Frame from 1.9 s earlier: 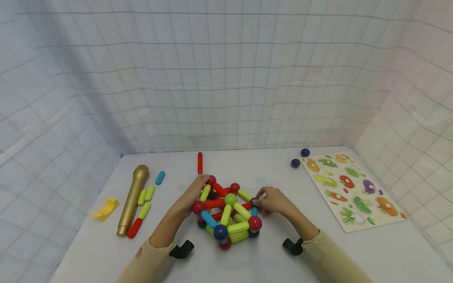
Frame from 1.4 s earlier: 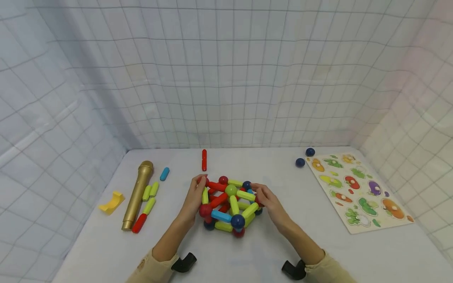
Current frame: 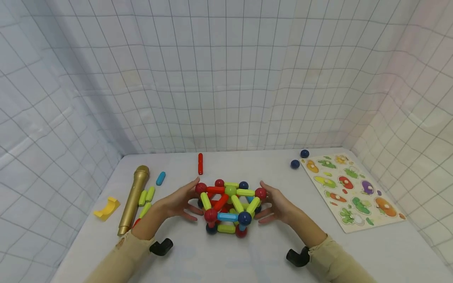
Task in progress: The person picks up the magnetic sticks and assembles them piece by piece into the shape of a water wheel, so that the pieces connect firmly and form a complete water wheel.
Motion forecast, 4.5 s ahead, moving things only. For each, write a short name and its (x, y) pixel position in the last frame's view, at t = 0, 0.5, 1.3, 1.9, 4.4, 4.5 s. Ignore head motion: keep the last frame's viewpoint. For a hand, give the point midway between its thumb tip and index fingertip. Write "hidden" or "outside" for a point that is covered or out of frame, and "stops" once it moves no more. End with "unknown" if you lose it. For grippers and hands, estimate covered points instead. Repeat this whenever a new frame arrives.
magnetic stick-and-ball wheel structure: (230, 208) (230, 206) (232, 193) (231, 194) (234, 204) (234, 203)
left hand: (196, 185) (197, 185) (196, 181) (195, 185) (134, 223) (130, 220)
right hand: (251, 188) (249, 187) (250, 179) (252, 185) (258, 214) (259, 216)

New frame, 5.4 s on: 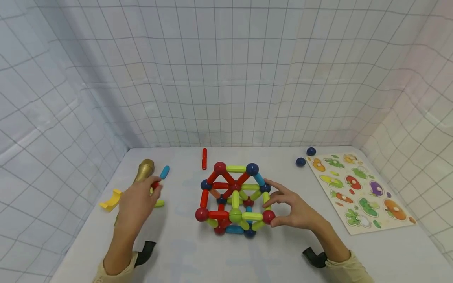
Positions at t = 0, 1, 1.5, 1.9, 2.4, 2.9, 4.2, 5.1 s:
lime green magnetic stick: (159, 204) (159, 204) (159, 204) (164, 199) (244, 203) (244, 207) stops
dark blue magnetic ball: (301, 162) (301, 162) (301, 162) (301, 162) (301, 162) (301, 162) (269, 185) (254, 203)
right hand: (259, 215) (259, 215) (259, 215) (259, 216) (258, 216) (259, 213) (263, 184) (247, 205)

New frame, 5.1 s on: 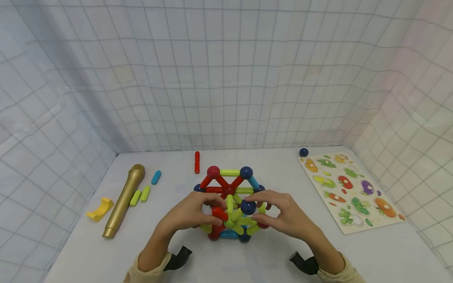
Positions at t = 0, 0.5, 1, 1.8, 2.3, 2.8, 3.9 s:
dark blue magnetic ball: (304, 153) (304, 153) (301, 153) (223, 191) (211, 206) stops
left hand: (219, 216) (218, 216) (219, 218) (220, 215) (221, 212) (220, 212) (149, 186)
right hand: (242, 209) (281, 153) (293, 154) (216, 193) (204, 208) (212, 207) (237, 210)

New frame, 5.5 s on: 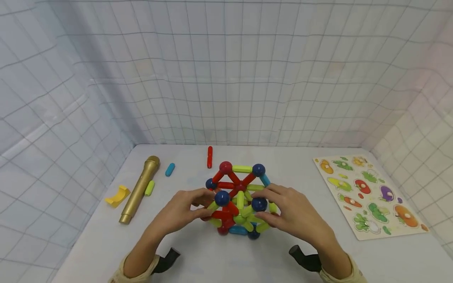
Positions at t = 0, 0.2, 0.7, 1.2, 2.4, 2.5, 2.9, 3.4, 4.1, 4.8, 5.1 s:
lime green magnetic stick: (149, 188) (154, 187) (161, 184) (227, 186) (244, 200) (244, 200) (243, 200) (238, 199) (238, 199) hidden hidden
light blue magnetic stick: (170, 170) (170, 170) (170, 170) (170, 170) (170, 170) (170, 170) (170, 170) (183, 165) (203, 158) (270, 207) (270, 209)
left hand: (203, 201) (162, 180) (154, 184) (219, 185) (237, 202) (238, 202) (236, 202) (175, 157) (204, 157) (266, 209) (265, 210)
right hand: (246, 207) (247, 203) (251, 207) (251, 206) (252, 204) (259, 210) (264, 218) stops

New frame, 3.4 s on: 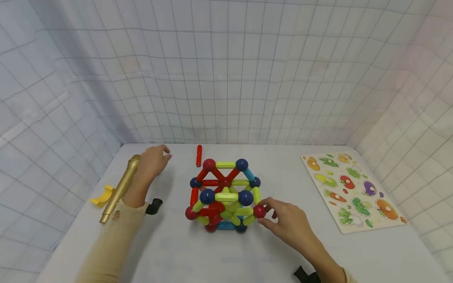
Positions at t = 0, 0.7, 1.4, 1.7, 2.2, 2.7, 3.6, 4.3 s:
light blue magnetic stick: (171, 164) (192, 156) (258, 205) (258, 206) (257, 208) (255, 207) (251, 207) (250, 208)
left hand: (163, 156) (191, 156) (253, 206) (252, 207) (250, 208) (249, 209) (245, 207) (243, 209)

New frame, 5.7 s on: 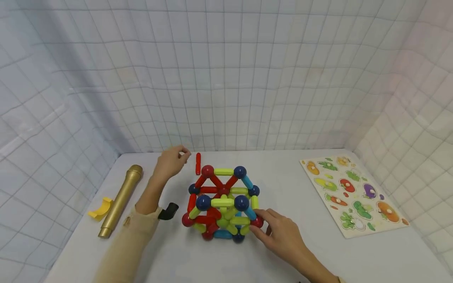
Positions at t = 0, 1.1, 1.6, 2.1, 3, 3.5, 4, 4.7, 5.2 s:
red magnetic stick: (197, 169) (182, 169) (201, 188) (206, 187) (205, 185) (205, 185) hidden hidden hidden
red magnetic stick: (198, 158) (198, 158) (198, 158) (199, 162) (199, 167) (184, 174) (231, 178) (241, 191) (241, 186)
left hand: (185, 155) (180, 171) (197, 179) (202, 170) (194, 167) (180, 169) (226, 171) (241, 178) (237, 172)

